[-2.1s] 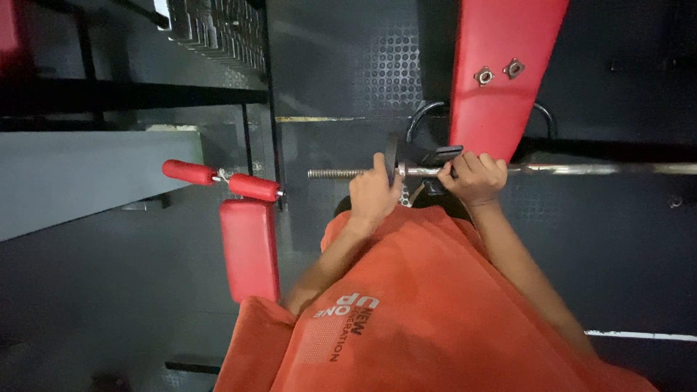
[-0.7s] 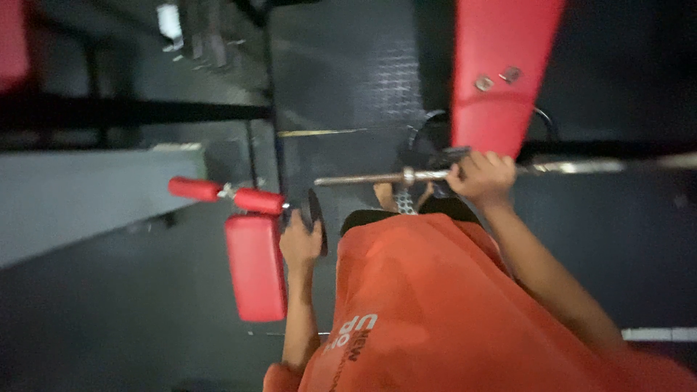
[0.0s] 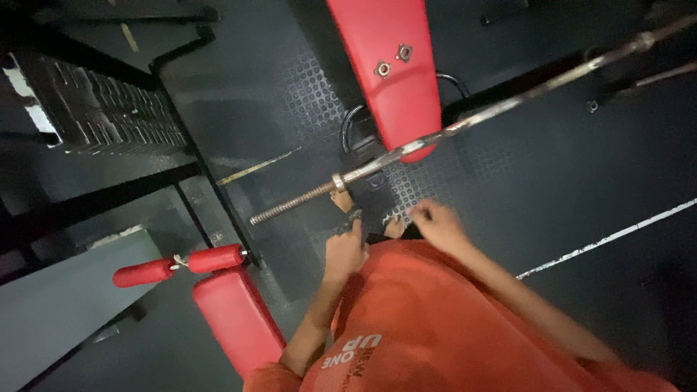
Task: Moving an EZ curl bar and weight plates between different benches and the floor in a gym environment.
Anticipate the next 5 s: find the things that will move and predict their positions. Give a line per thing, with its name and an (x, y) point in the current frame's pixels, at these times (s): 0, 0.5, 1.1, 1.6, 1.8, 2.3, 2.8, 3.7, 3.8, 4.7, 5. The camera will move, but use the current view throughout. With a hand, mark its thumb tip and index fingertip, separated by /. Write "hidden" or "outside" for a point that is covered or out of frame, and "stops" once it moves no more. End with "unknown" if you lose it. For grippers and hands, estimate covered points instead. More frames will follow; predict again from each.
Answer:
small black weight plate: (355, 228) (439, 249) (461, 263) (436, 260) (410, 262) (401, 246) (414, 178) (390, 115) (388, 114) (368, 191) (368, 191)
left hand: (366, 246)/(359, 223) (450, 286)/(452, 258) (487, 313)/(474, 298) (296, 351)/(297, 351) (306, 364)/(305, 365) (376, 310)/(372, 301) (401, 278)/(398, 287) (403, 253)/(403, 259) (401, 252)/(403, 260) (403, 252)/(407, 258) (395, 262)/(398, 260)
right hand: (410, 211)/(412, 217) (442, 251)/(451, 250) (463, 266)/(473, 254) (445, 277)/(452, 261) (419, 278)/(418, 261) (413, 271)/(411, 240) (428, 197)/(430, 185) (393, 122)/(408, 115) (390, 121)/(406, 115) (379, 143)/(382, 127) (406, 232)/(406, 230)

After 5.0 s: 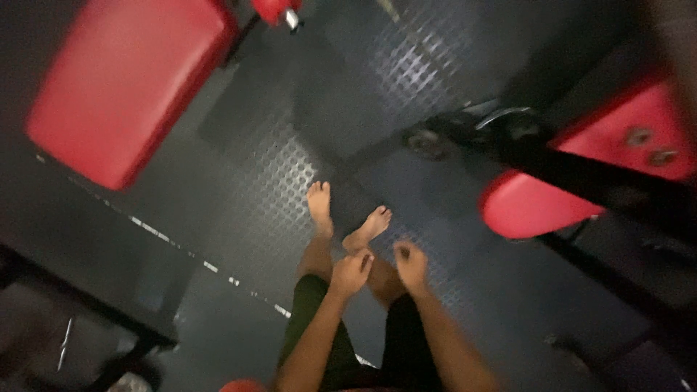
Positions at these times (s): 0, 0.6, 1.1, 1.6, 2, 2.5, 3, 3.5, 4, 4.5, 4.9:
chrome EZ curl bar: (575, 231) (575, 231) (590, 239) (578, 242) (570, 245) (577, 247) (582, 248) (581, 276) (532, 288) (509, 334) outside
left hand: (370, 258)/(368, 260) (367, 311)/(368, 308) (569, 286)/(591, 267) (554, 213)/(543, 219) (549, 215)/(538, 219) (562, 221)/(553, 229) (553, 220)/(544, 227) (551, 254)/(545, 255) (505, 278)/(494, 271) (478, 324)/(466, 316) (455, 375)/(451, 374)
right hand: (398, 247)/(398, 246) (556, 304)/(559, 297) (622, 275)/(640, 254) (635, 265)/(639, 273) (636, 268)/(635, 273) (628, 269)/(628, 277) (643, 271)/(641, 281) (636, 300)/(636, 311) (574, 316)/(580, 325) (543, 373)/(551, 386) outside

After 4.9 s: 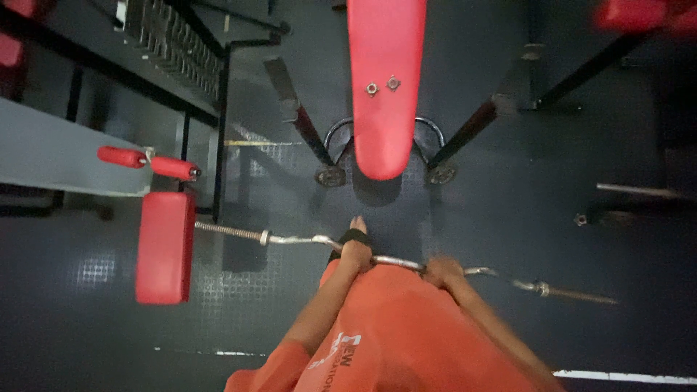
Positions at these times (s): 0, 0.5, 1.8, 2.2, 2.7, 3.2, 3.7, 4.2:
chrome EZ curl bar: (397, 261) (381, 275) (393, 226) (412, 146) (441, 102) (457, 73) (493, 62) (493, 62)
left hand: (370, 256)/(363, 256) (357, 282)/(349, 264) (367, 218)/(360, 218) (383, 139)/(369, 129) (390, 100)/(385, 105) (406, 49)/(404, 56) (406, 61)/(412, 30) (390, 132)/(387, 123)
right hand: (421, 278)/(430, 281) (396, 288)/(408, 295) (415, 229)/(419, 232) (441, 148)/(444, 137) (479, 105)/(484, 93) (495, 80)/(504, 79) (533, 117)/(542, 115) (439, 151)/(437, 155)

